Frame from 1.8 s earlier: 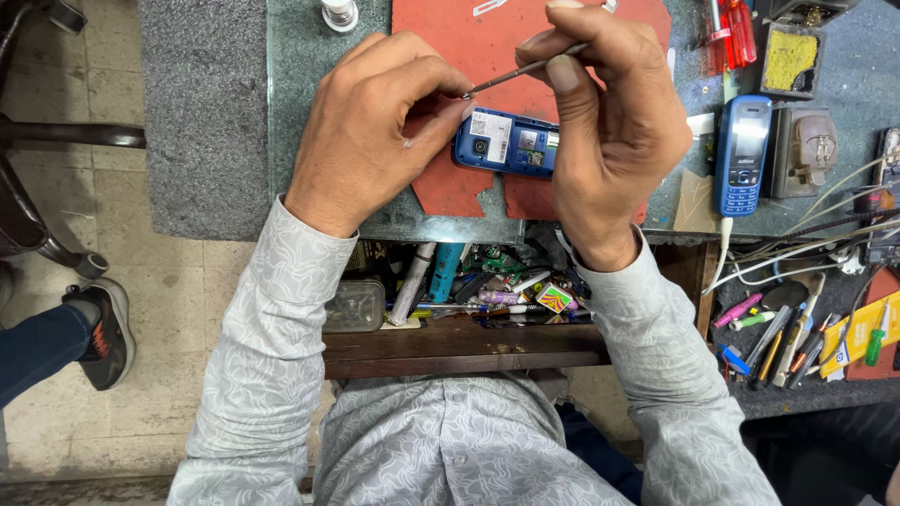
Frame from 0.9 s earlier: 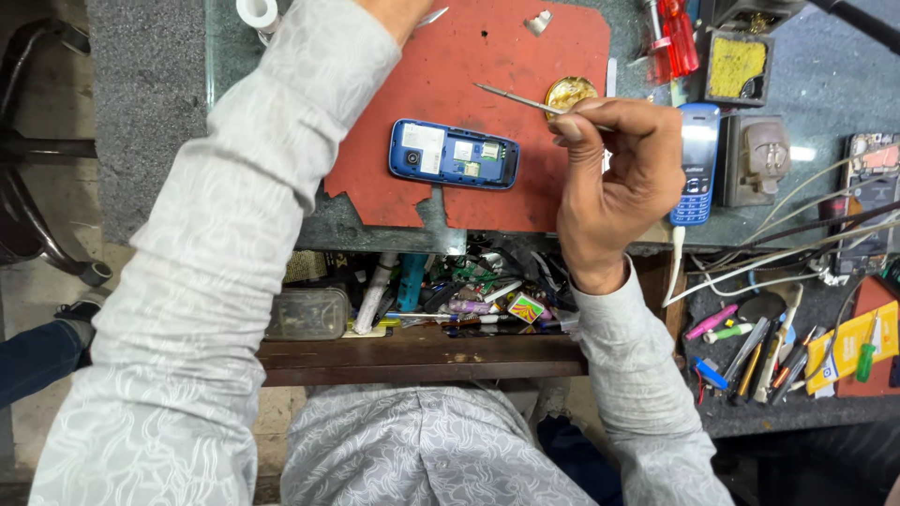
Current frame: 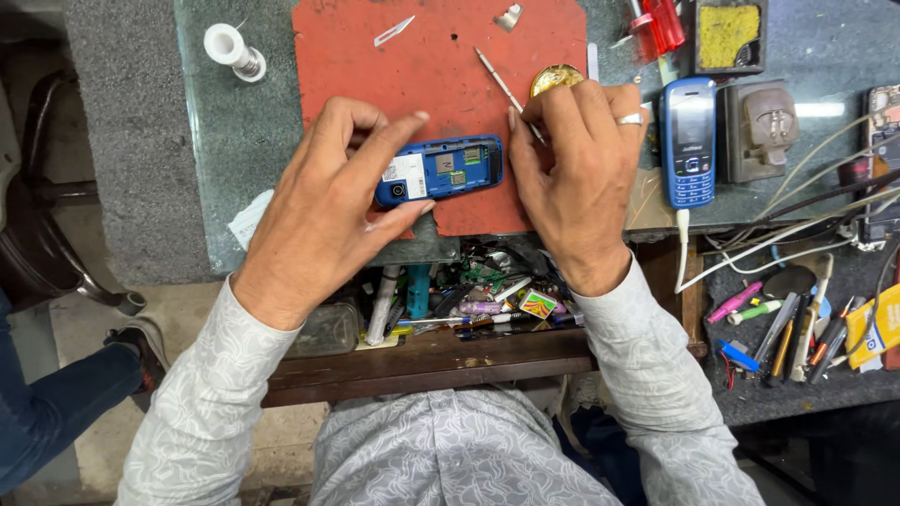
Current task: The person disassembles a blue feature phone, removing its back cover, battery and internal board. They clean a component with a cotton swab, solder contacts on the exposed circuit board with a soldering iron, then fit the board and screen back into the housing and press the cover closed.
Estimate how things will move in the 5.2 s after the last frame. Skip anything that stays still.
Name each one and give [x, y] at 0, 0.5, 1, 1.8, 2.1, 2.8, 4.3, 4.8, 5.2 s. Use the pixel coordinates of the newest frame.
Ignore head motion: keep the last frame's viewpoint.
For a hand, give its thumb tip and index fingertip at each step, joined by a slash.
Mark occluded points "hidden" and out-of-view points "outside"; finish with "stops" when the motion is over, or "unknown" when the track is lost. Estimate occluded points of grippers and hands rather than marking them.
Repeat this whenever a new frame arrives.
thin metal screwdriver: [510, 96] [519, 79] stops
blue phone rear housing: [439, 169] [422, 57] [444, 65] [430, 70] [453, 85] [471, 98] [446, 56] [433, 72] [441, 81]
blue front cover with keypad: hidden hidden hidden hidden hidden hidden [441, 67] [415, 79] [421, 88]
left hand: [423, 209]/[418, 113] [411, 74]/outside [447, 89]/outside [429, 91]/outside [448, 119]/outside [467, 165]/[453, 49] [436, 104]/outside [418, 100]/outside [428, 114]/[401, 7]
right hand: [522, 119]/[539, 130] [506, 125]/[524, 94] [461, 152]/[481, 113] [458, 150]/[456, 131] [470, 145]/[472, 133] [489, 134]/[491, 121] [486, 133]/[505, 72] [464, 158]/[467, 116] [462, 162]/[471, 128]

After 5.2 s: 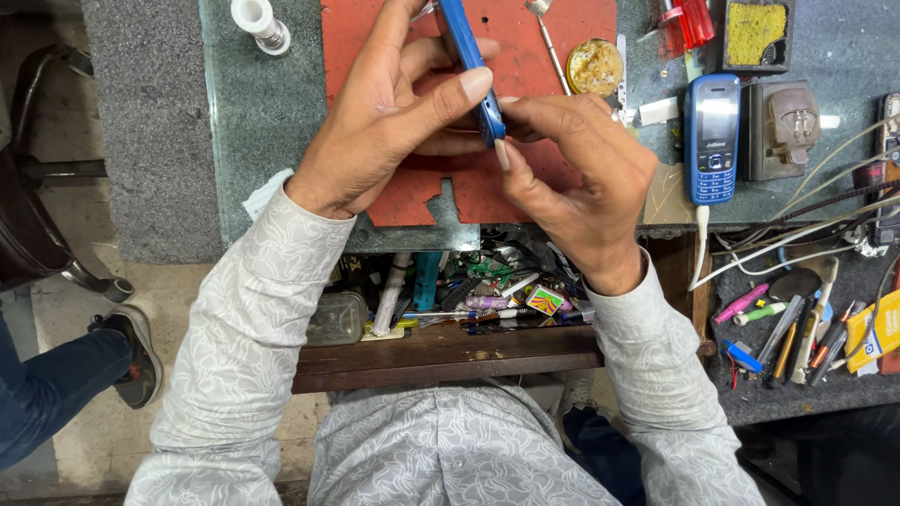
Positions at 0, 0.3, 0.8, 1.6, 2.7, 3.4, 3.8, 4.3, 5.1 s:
blue phone rear housing: [471, 63] [477, 66] [503, 89] [541, 109] [557, 79] [547, 79] [547, 82] [597, 68] [557, 38]
blue front cover with keypad: [463, 63] [467, 66] [488, 90] [520, 116] [523, 86] [523, 87] [526, 91] [457, 47] [383, 13]
green circuit board with screen: hidden hidden hidden hidden hidden hidden hidden [592, 68] [553, 41]
left hand: [469, 90]/outside [491, 111]/outside [504, 170]/[482, 6] [500, 163]/[517, 65] [518, 176]/[497, 10] [505, 177]/[497, 11] [510, 174]/outside [457, 78]/outside [459, 59]/outside
right hand: [499, 142]/[513, 106] [501, 147]/[515, 121] [509, 136]/[533, 137] [549, 152]/[605, 118] [535, 135]/[566, 38] [530, 137]/[561, 49] [529, 141]/[569, 48] [611, 87]/[602, 29] [533, 122]/[548, 34]

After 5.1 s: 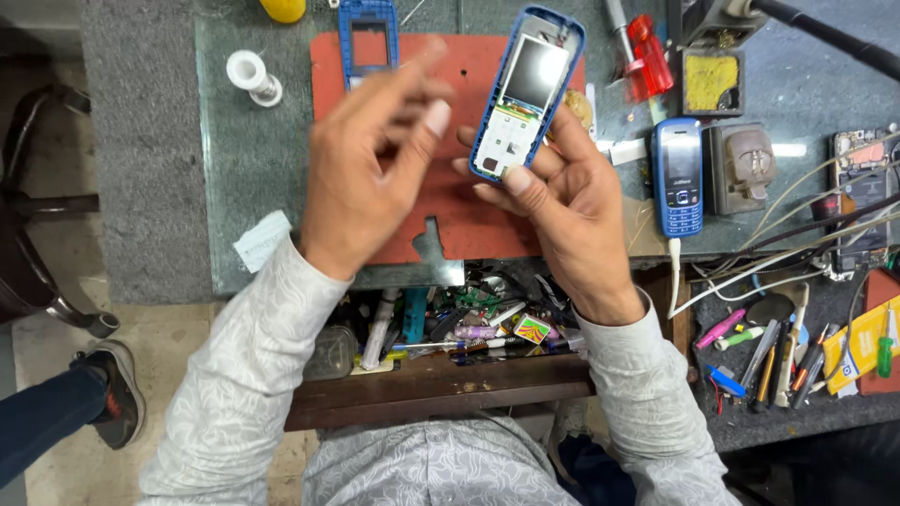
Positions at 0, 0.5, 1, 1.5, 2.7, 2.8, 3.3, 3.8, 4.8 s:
blue phone rear housing: [526, 96] [504, 119] [499, 144] [494, 151] [499, 149] [498, 153] [496, 158] stops
green circuit board with screen: [523, 98] [500, 126] [496, 150] [493, 156] [496, 157] [495, 160] [492, 167] stops
left hand: [437, 115]/[431, 51] [463, 158]/[476, 125] [451, 158]/[466, 150] [444, 162]/[462, 156] [455, 176]/[468, 157] [454, 177]/[470, 160] [448, 182]/[473, 164] [451, 185]/[471, 164] [455, 188]/[459, 169]
right hand: [507, 170]/[519, 91] [497, 178]/[495, 150] [490, 189]/[497, 175] [489, 195]/[494, 179] [496, 190]/[510, 157] [496, 192]/[511, 163] [496, 202]/[499, 160] [495, 196]/[499, 167] [494, 207]/[493, 175]

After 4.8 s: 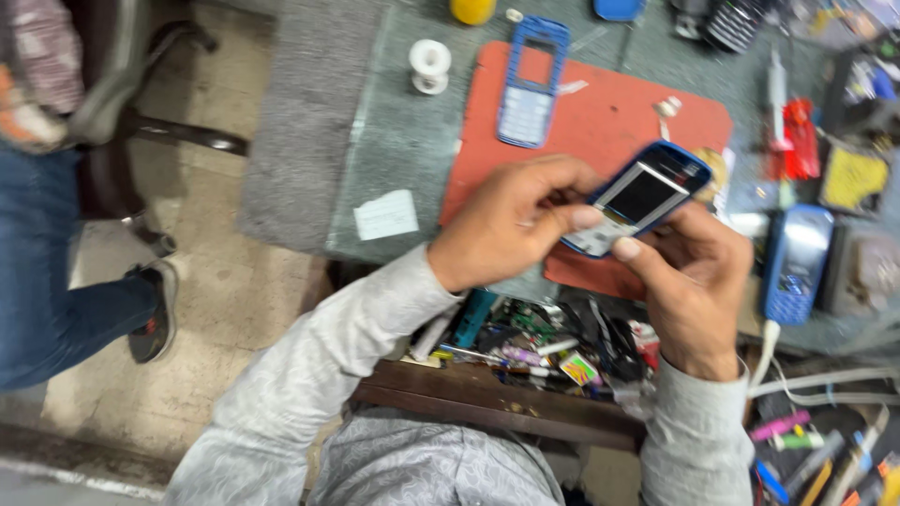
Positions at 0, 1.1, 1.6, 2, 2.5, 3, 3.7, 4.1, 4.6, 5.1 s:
blue phone rear housing: [636, 200] [639, 201] [634, 177] [656, 176] [736, 175] [801, 174] [725, 169] [678, 164] [706, 158] [718, 156]
green circuit board with screen: [630, 204] [623, 216] [603, 174] [593, 170] [580, 143] [558, 121] [579, 145] [588, 154] [573, 135] [551, 113]
left hand: [595, 214]/[602, 198] [598, 233]/[600, 227] [624, 241]/[631, 163] [610, 218]/[618, 154] [603, 181]/[605, 117] [561, 129]/[565, 69] [576, 151]/[552, 54] [586, 162]/[560, 62] [576, 149]/[545, 55] [555, 143]/[543, 67]
right hand: [621, 242]/[629, 212] [643, 250]/[630, 206] [622, 231]/[647, 227] [627, 235]/[649, 222] [691, 230]/[701, 222] [782, 218]/[780, 204] [726, 215]/[716, 206] [688, 205]/[677, 189] [708, 202]/[696, 186] [724, 202]/[702, 178]

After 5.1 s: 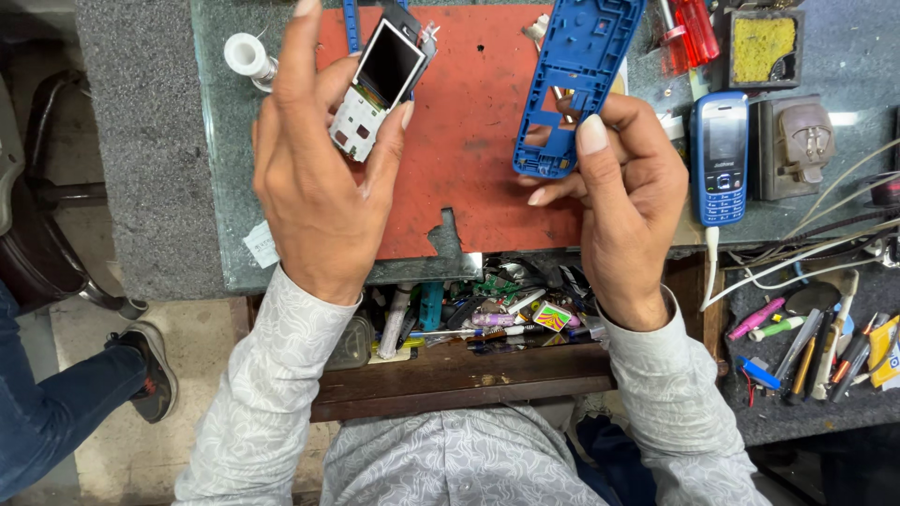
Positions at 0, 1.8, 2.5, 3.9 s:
blue phone rear housing: [577, 79] [514, 90] [509, 105] [527, 111]
green circuit board with screen: [380, 84] [383, 91] [383, 91] [418, 97]
right hand: [595, 129]/[572, 107] [569, 143]/[553, 113] [545, 142]/[542, 109] [535, 148]/[566, 120]

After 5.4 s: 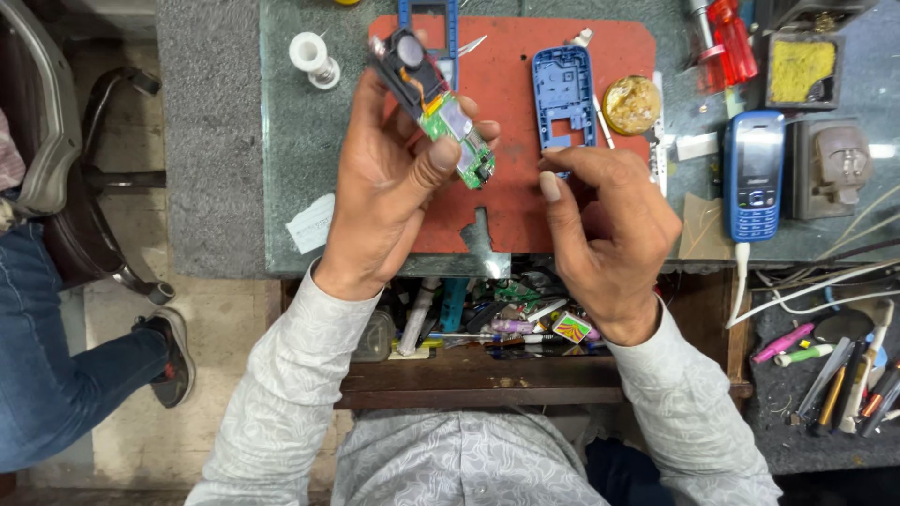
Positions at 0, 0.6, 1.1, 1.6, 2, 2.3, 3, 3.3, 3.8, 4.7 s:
blue front cover with keypad: [429, 39] [429, 39] [428, 48] [415, 134] [357, 173] [357, 173] [357, 173] [357, 173] [417, 159] [436, 107]
green circuit board with screen: [435, 108] [490, 135] [542, 98] [522, 107] [500, 116] [495, 119] [493, 135] [458, 162] [464, 196] [476, 167]
left hand: [455, 151]/[415, 53] [519, 201]/[458, 59] [462, 114]/outside [408, 197]/[379, 76] [342, 281]/[231, 247] [419, 172]/[381, 105] [433, 201]/[355, 89] [447, 219]/[349, 102] [431, 267]/[446, 120] [487, 205]/[482, 128]
right hand: [547, 171]/[556, 154] [512, 209]/[551, 144] [558, 164]/[621, 119] [537, 177]/[596, 130] [522, 181]/[578, 135] [520, 184]/[573, 123] [520, 189]/[571, 131] [502, 199]/[544, 136] [511, 213]/[530, 150] [516, 191]/[540, 117]

